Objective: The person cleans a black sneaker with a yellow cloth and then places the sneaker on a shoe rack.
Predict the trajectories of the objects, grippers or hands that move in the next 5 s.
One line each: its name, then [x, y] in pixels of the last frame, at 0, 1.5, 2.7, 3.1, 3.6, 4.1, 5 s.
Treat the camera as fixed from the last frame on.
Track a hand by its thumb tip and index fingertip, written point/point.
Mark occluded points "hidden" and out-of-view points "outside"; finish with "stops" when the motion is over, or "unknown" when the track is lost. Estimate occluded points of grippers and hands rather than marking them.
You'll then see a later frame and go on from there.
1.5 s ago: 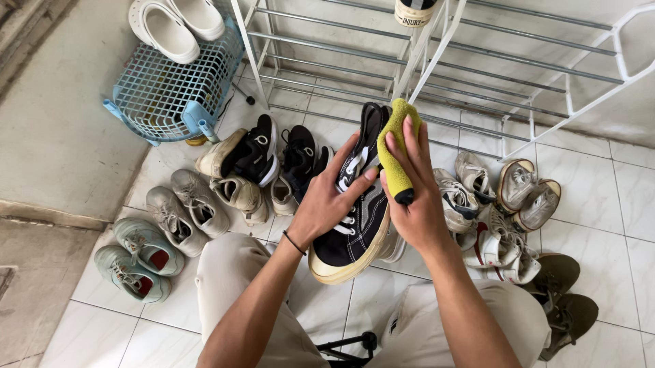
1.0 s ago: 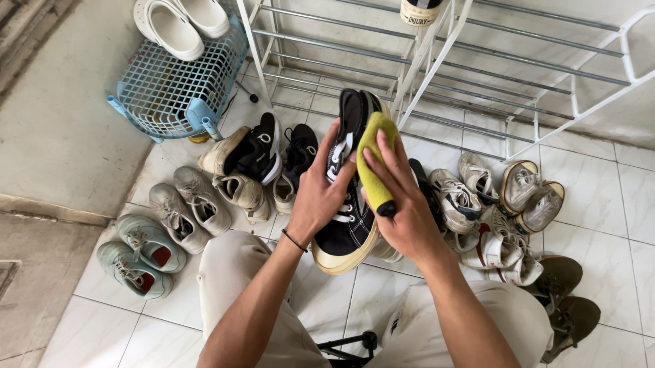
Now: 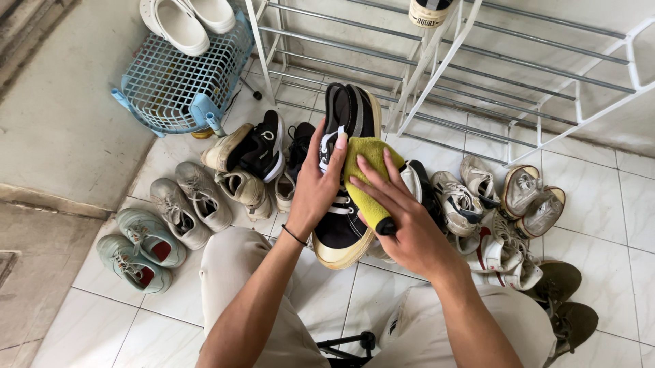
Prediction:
black sneaker with white laces: [346, 178] [353, 182] [345, 172] [335, 162] [348, 174] [355, 182] [325, 157]
yellow cloth: [372, 180] [378, 168] [370, 179] [371, 184] [372, 174] [379, 165] [367, 194]
left hand: [344, 141]/[325, 115] [362, 155]/[334, 118] [351, 146]/[319, 112] [335, 137]/[300, 106] [351, 148]/[323, 112] [366, 160]/[340, 119] [331, 138]/[286, 107]
right hand: [361, 218]/[352, 181] [371, 194]/[367, 154] [376, 213]/[356, 172] [379, 222]/[352, 187] [371, 209]/[358, 169] [375, 196]/[366, 153] [398, 236]/[349, 194]

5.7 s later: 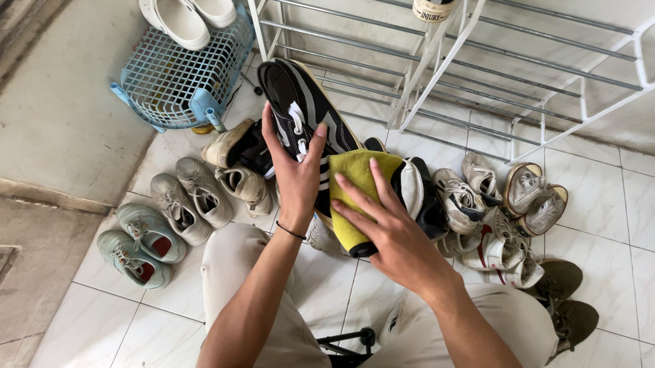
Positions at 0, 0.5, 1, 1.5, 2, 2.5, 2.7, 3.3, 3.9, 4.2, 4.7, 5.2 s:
black sneaker with white laces: [312, 141] [316, 142] [312, 145] [346, 164] [349, 167] [343, 165] [351, 172] [347, 170] [334, 160] [345, 170] [336, 164] [329, 158]
yellow cloth: [358, 194] [361, 189] [361, 182] [374, 171] [376, 171] [374, 175] [382, 165] [382, 173] [378, 187] [380, 174] [376, 178] [371, 188]
left hand: [322, 127]/[267, 101] [325, 130]/[270, 100] [318, 129]/[264, 102] [356, 152]/[316, 108] [359, 149]/[322, 109] [348, 144]/[312, 108] [359, 147]/[330, 110] [345, 140]/[329, 112] [326, 129]/[308, 107] [343, 140]/[330, 114] [328, 133]/[310, 113] [325, 132]/[297, 113]
right hand: [377, 237]/[333, 207] [372, 226]/[335, 198] [358, 213]/[339, 183] [376, 202]/[364, 156] [378, 209]/[362, 160] [372, 207]/[359, 164] [374, 197]/[369, 156] [376, 205]/[363, 182] [381, 224]/[363, 211] [377, 204]/[365, 182] [374, 202]/[360, 183] [381, 224]/[352, 200]

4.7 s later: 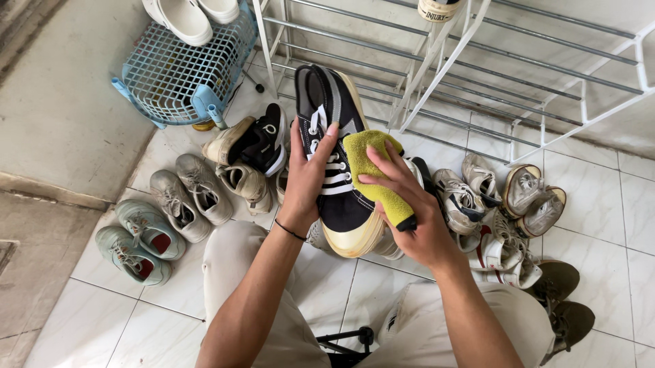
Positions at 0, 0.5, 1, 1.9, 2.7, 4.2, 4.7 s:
black sneaker with white laces: [338, 162] [330, 156] [326, 150] [325, 150] [327, 125] stops
yellow cloth: [378, 176] [372, 186] [369, 186] [373, 173] [370, 175] stops
left hand: [330, 131]/[312, 110] [327, 130]/[298, 110] [325, 129]/[289, 108] [318, 125]/[280, 108] [337, 134]/[314, 111] [337, 138]/[300, 112] [337, 137]/[301, 114]
right hand: [376, 200]/[362, 181] [382, 222]/[353, 198] [376, 222]/[348, 201] [370, 198]/[358, 173] [362, 206]/[352, 182] [373, 218]/[344, 184] [369, 210]/[346, 179]

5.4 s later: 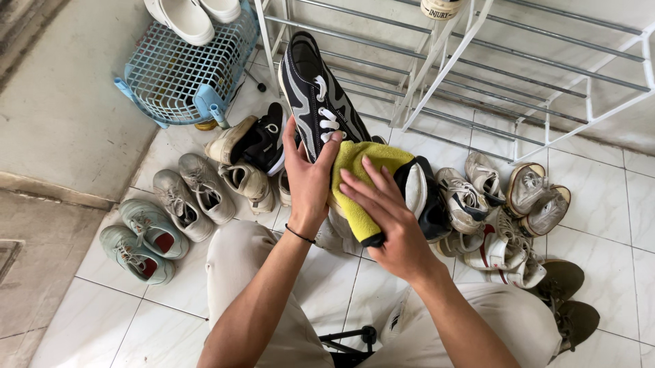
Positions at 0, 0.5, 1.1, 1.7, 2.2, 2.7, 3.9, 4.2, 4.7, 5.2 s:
black sneaker with white laces: [324, 119] [325, 117] [322, 117] [320, 118] [317, 120] [329, 127] [331, 131] [329, 135] [334, 129] [328, 116]
left hand: [335, 137]/[301, 113] [335, 137]/[301, 113] [332, 135]/[297, 113] [327, 134]/[296, 111] [321, 132]/[299, 114] [329, 134]/[322, 121] [328, 135]/[327, 129] [328, 135]/[315, 123] [327, 135]/[312, 126] [319, 130]/[306, 105]
right hand: [365, 221]/[341, 186] [365, 221]/[343, 187] [362, 213]/[346, 181] [357, 212]/[341, 184] [342, 230]/[333, 198] [361, 219]/[352, 191] [348, 231]/[341, 200] [353, 210]/[353, 177] [344, 216]/[362, 175] [357, 216]/[349, 187]

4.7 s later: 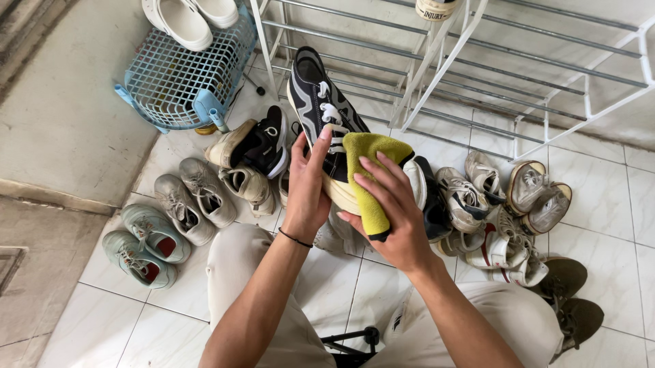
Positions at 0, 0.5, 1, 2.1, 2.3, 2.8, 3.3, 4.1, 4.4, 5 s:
black sneaker with white laces: [331, 130] [324, 116] [329, 120] [329, 119] [322, 114] [324, 115] [333, 120] [339, 124] [341, 127] [337, 122]
yellow cloth: [370, 178] [361, 188] [355, 188] [358, 188] [363, 186] [360, 187] [361, 184] [369, 178] [386, 182] [373, 172]
left hand: [323, 135]/[309, 127] [314, 130]/[302, 106] [327, 133]/[315, 113] [316, 131]/[311, 109] [314, 129]/[310, 105] [325, 135]/[307, 108] [331, 138]/[319, 112] [337, 138]/[320, 111] [336, 139]/[320, 115] [324, 135]/[321, 109]
right hand: [341, 216]/[358, 175] [355, 216]/[345, 187] [354, 220]/[336, 189] [356, 221]/[341, 192] [360, 216]/[345, 190] [362, 220]/[341, 187] [355, 213]/[342, 183] [360, 199]/[356, 172] [380, 185]/[381, 157] [366, 195]/[362, 169]

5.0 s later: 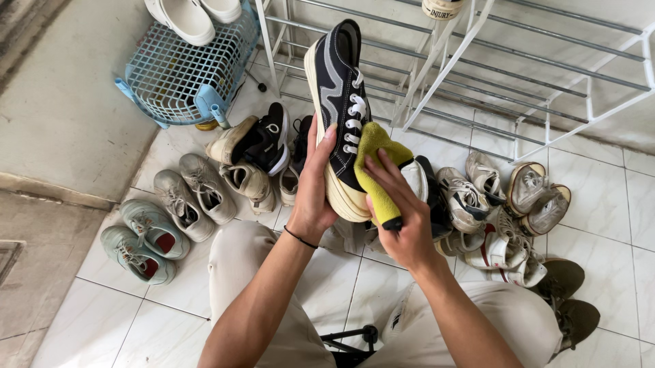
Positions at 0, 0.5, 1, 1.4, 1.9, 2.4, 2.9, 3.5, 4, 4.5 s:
black sneaker with white laces: [342, 120] [339, 117] [343, 120] [345, 123] [352, 126] [354, 127] [351, 124] [360, 133] [356, 129] [355, 129]
yellow cloth: [378, 171] [373, 174] [379, 168] [381, 166] [396, 164] [387, 167] [379, 174] [385, 172] [384, 172] [382, 179]
left hand: [329, 132]/[325, 106] [327, 131]/[324, 104] [327, 132]/[329, 104] [328, 131]/[334, 105] [330, 132]/[342, 110] [334, 134]/[344, 111] [336, 134]/[341, 110] [342, 139]/[347, 114] [338, 134]/[344, 112] [335, 134]/[343, 111]
right hand: [370, 194]/[367, 167] [370, 196]/[360, 176] [373, 189]/[368, 168] [376, 188]/[371, 166] [397, 173]/[396, 150] [378, 186]/[374, 165] [366, 196]/[363, 169] [372, 186]/[367, 165] [374, 188]/[374, 168] [373, 195]/[371, 170]

